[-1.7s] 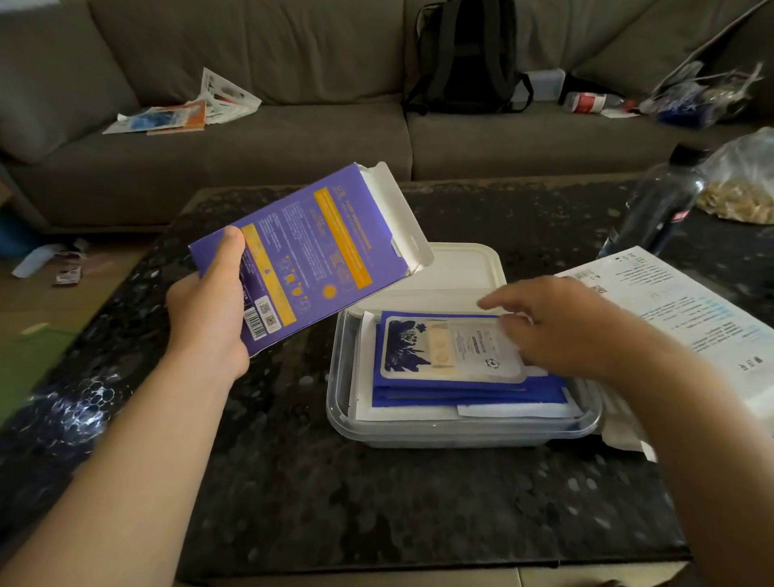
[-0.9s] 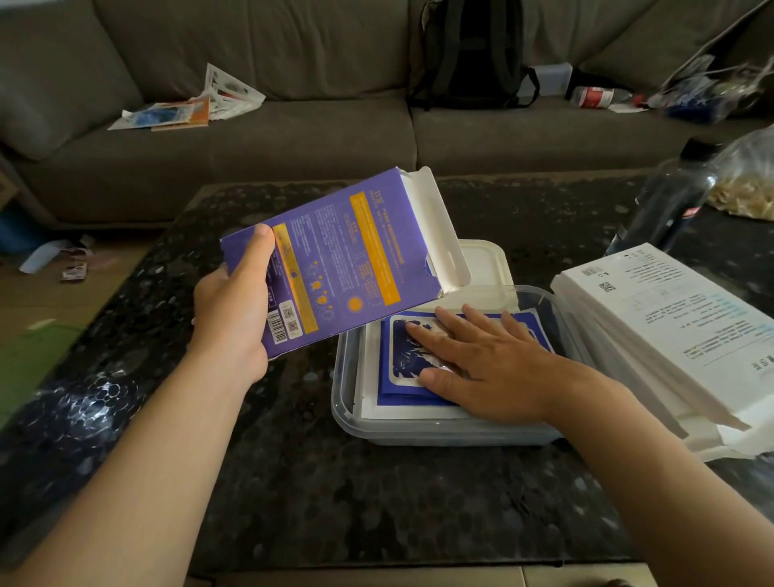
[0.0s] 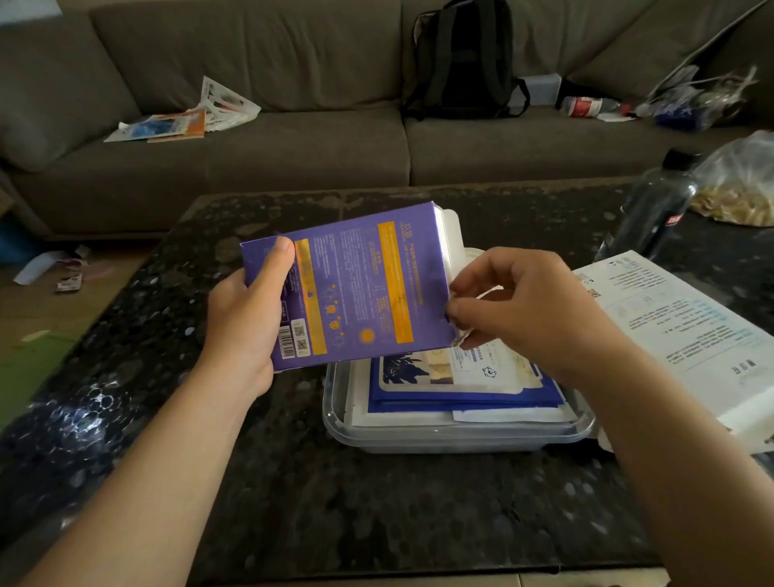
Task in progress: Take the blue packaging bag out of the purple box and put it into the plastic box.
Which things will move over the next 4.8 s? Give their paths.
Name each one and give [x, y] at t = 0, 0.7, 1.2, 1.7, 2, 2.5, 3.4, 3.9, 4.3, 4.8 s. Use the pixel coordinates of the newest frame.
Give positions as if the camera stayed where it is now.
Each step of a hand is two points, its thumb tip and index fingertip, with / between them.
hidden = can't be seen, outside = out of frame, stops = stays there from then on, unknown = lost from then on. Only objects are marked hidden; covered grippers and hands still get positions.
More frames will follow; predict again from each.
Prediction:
purple cardboard box: [353, 286] [343, 281] [343, 283] [323, 286] [330, 296] [294, 280] [285, 265] [325, 265] [334, 269] [332, 271]
blue packaging bag: hidden hidden [439, 255] [464, 266] [471, 295] [477, 273] [442, 360] [450, 374] stops
left hand: [283, 243]/[297, 264] [272, 235]/[286, 255] [274, 238]/[289, 259] [257, 237]/[272, 257] [272, 241]/[284, 262] [234, 238]/[250, 258] [219, 240]/[231, 270] [251, 236]/[268, 263] [263, 240]/[280, 265] [260, 238]/[278, 261]
right hand: [445, 302]/[452, 291] [438, 296]/[430, 295] [433, 308]/[456, 313] [481, 288]/[478, 263] [474, 262]/[487, 189] [535, 237]/[535, 223] [523, 348]/[506, 355] [452, 351]/[441, 319] [405, 360]/[398, 319] [470, 290]/[456, 279]

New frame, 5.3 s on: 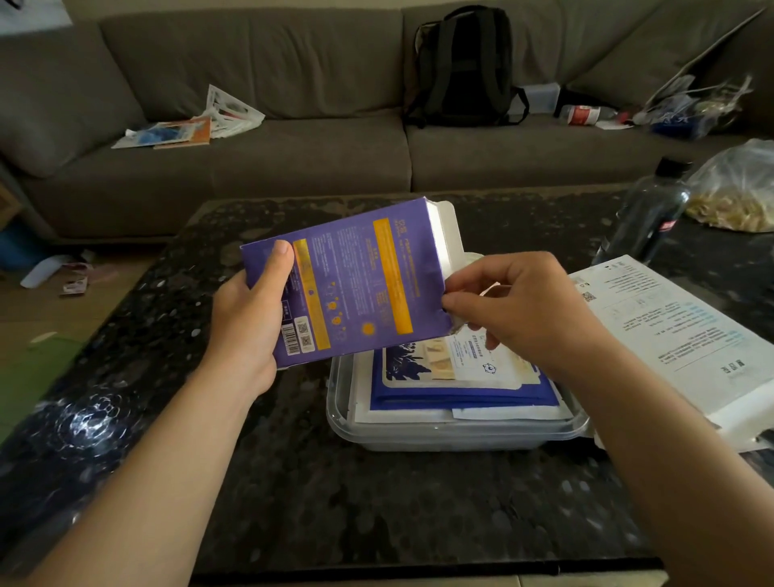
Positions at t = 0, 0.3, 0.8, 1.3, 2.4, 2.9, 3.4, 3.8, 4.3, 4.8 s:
purple cardboard box: [351, 282] [350, 281] [358, 291] [339, 295] [327, 298] [280, 268] [313, 247] [331, 255] [339, 261] [352, 272]
blue packaging bag: hidden hidden hidden [463, 285] [481, 308] [480, 285] [449, 343] [453, 352] [459, 358] [459, 358]
left hand: [282, 245]/[296, 261] [282, 245]/[295, 259] [293, 246]/[302, 257] [280, 243]/[291, 261] [270, 246]/[282, 263] [217, 247]/[229, 270] [243, 241]/[268, 256] [258, 243]/[281, 257] [266, 246]/[289, 259] [278, 248]/[304, 261]
right hand: [444, 293]/[443, 291] [442, 298]/[448, 282] [442, 315]/[450, 302] [459, 279]/[467, 259] [473, 278]/[501, 261] [500, 279]/[516, 263] [483, 358]/[449, 352] [456, 352]/[450, 356] [412, 362]/[406, 318] [419, 352]/[414, 318]

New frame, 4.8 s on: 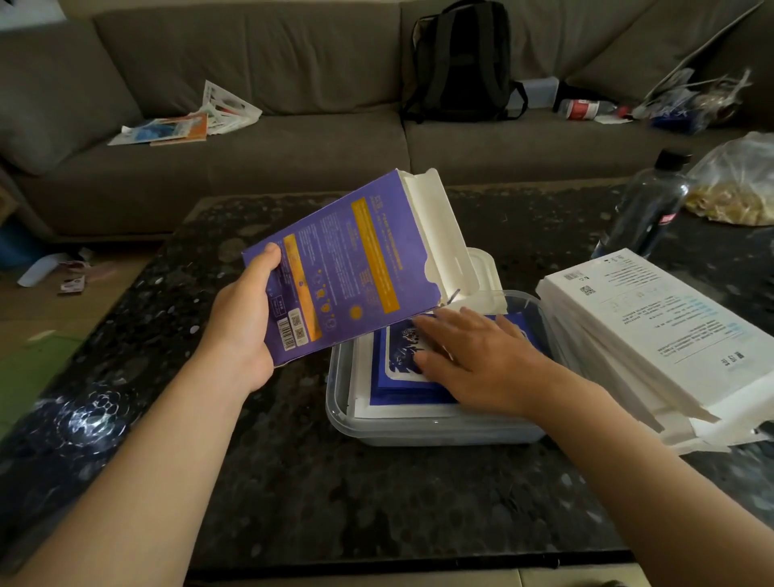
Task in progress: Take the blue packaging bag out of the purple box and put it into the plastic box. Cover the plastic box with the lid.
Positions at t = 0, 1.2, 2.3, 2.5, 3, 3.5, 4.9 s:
purple cardboard box: [351, 266] [379, 284] [750, 286] [742, 306] [714, 321] stops
white plastic lid: [481, 284] [481, 284] [481, 284] [481, 284] [481, 284] [481, 284] [414, 224]
left hand: [276, 243]/[302, 257] [310, 241]/[324, 251] [604, 229]/[577, 204] [593, 242]/[576, 223] [584, 256]/[558, 232] [463, 231]/[449, 209] [335, 207]/[336, 218]
right hand: [418, 347]/[413, 313] [441, 266]/[430, 262] outside outside [771, 340]/outside [625, 244]/[602, 269] [489, 183]/[493, 202]

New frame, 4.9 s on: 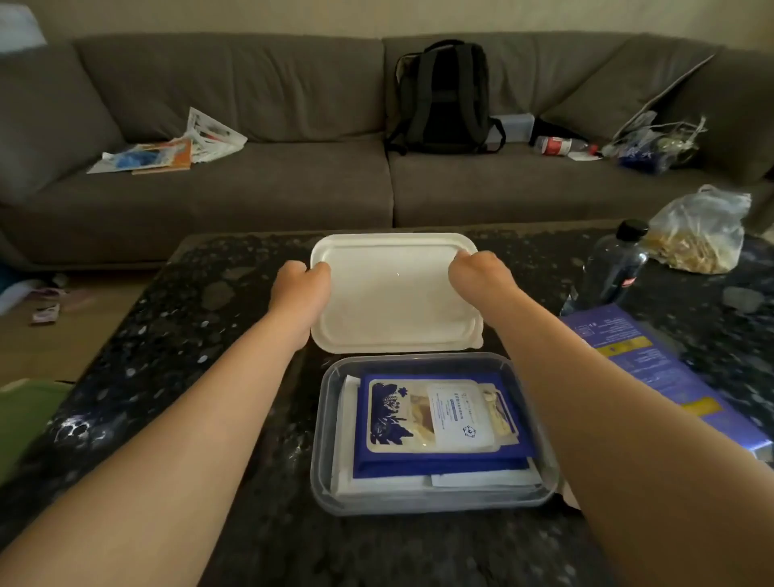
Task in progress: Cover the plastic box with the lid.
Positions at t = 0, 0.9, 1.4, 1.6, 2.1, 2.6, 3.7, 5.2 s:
white plastic lid: [395, 293] [444, 403] [434, 442] [425, 447] [434, 434] [426, 434] [397, 435] [406, 428]
left hand: [320, 271]/[321, 277] [332, 365]/[332, 353] [321, 410]/[325, 381] [307, 412]/[315, 389] [322, 400]/[325, 375] [316, 410]/[316, 368] [399, 439]/[382, 378] [378, 415]/[350, 361]
right hand: [466, 250]/[470, 263] [533, 372]/[539, 368] [528, 409]/[530, 405] [518, 415]/[517, 400] [524, 416]/[522, 389] [518, 417]/[514, 391] [404, 429]/[415, 368] [443, 398]/[461, 356]

